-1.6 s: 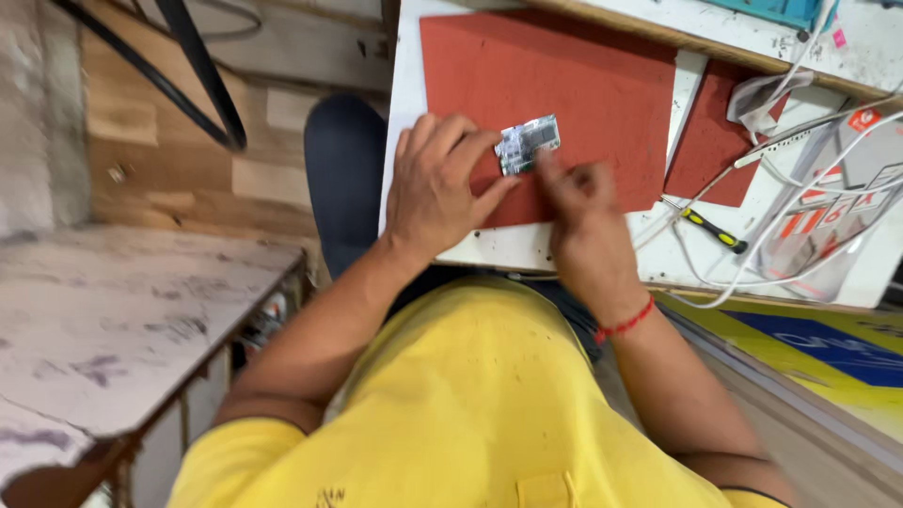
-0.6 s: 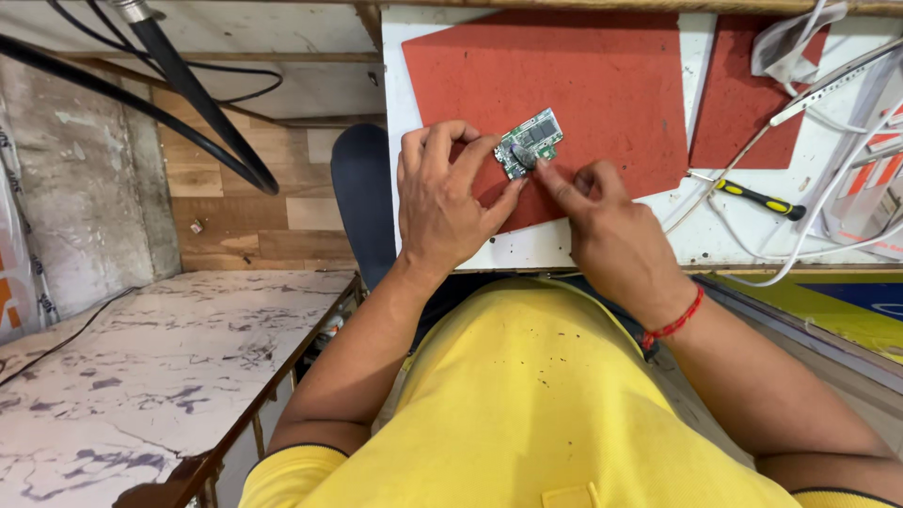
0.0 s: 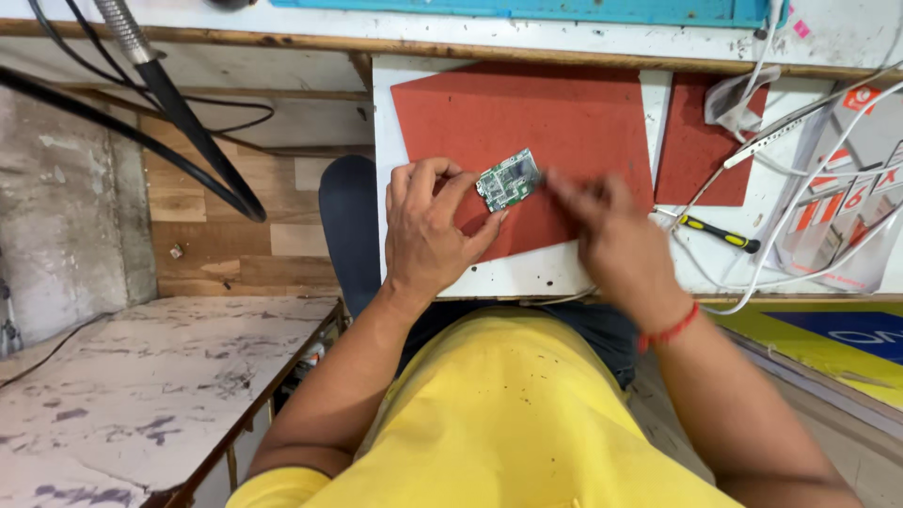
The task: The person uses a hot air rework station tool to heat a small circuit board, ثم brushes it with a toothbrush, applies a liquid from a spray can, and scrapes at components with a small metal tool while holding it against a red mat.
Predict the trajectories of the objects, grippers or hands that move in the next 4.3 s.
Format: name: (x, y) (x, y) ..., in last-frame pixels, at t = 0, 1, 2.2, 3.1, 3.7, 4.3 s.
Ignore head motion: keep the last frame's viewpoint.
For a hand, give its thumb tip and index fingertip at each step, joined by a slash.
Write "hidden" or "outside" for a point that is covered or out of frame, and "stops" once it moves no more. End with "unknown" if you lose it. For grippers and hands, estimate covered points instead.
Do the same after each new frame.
purple toothbrush: (569, 195) (562, 152) (564, 176) (552, 184) (532, 216) (556, 172)
right hand: (591, 208)/(550, 161) (584, 161)/(525, 154) (570, 209)/(538, 161) (566, 211)/(536, 162) (559, 229)/(517, 185) (567, 213)/(525, 173)

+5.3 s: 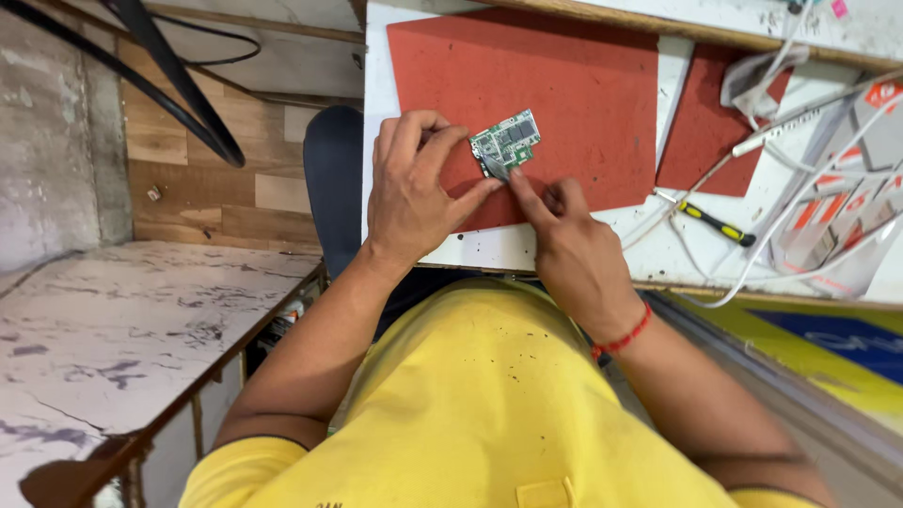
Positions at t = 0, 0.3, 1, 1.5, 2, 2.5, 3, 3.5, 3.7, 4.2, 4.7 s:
purple toothbrush: (529, 199) (527, 192) (519, 193) (546, 170) (565, 156) (550, 155) (554, 171) (538, 179) (549, 167) (551, 171) (527, 182)
left hand: (493, 186)/(469, 133) (487, 187)/(461, 140) (484, 189)/(465, 147) (491, 192)/(470, 151) (493, 191)/(471, 149) (487, 193)/(466, 152) (486, 196)/(467, 154) (483, 197)/(467, 154) (489, 193)/(469, 149) (491, 196)/(470, 155) (478, 198)/(458, 153)
right hand: (548, 220)/(512, 167) (550, 209)/(515, 153) (553, 202)/(518, 147) (562, 189)/(536, 139) (567, 191)/(540, 141) (553, 207)/(532, 144) (561, 217)/(532, 159) (552, 222)/(519, 171) (556, 215)/(521, 163) (558, 214)/(523, 162) (545, 214)/(504, 168)

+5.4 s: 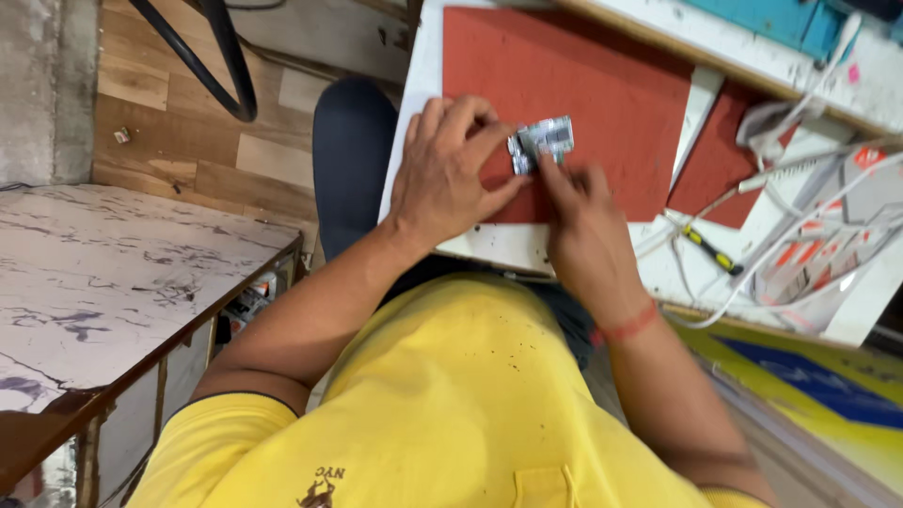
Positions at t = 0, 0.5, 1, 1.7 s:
small green circuit board: (540, 144) (495, 156) (532, 151) (531, 143)
purple toothbrush: (557, 181) (587, 164) (575, 215) (609, 169)
right hand: (559, 211)/(537, 156) (593, 209)/(573, 149) (576, 248)/(573, 199) (620, 190)/(636, 150)

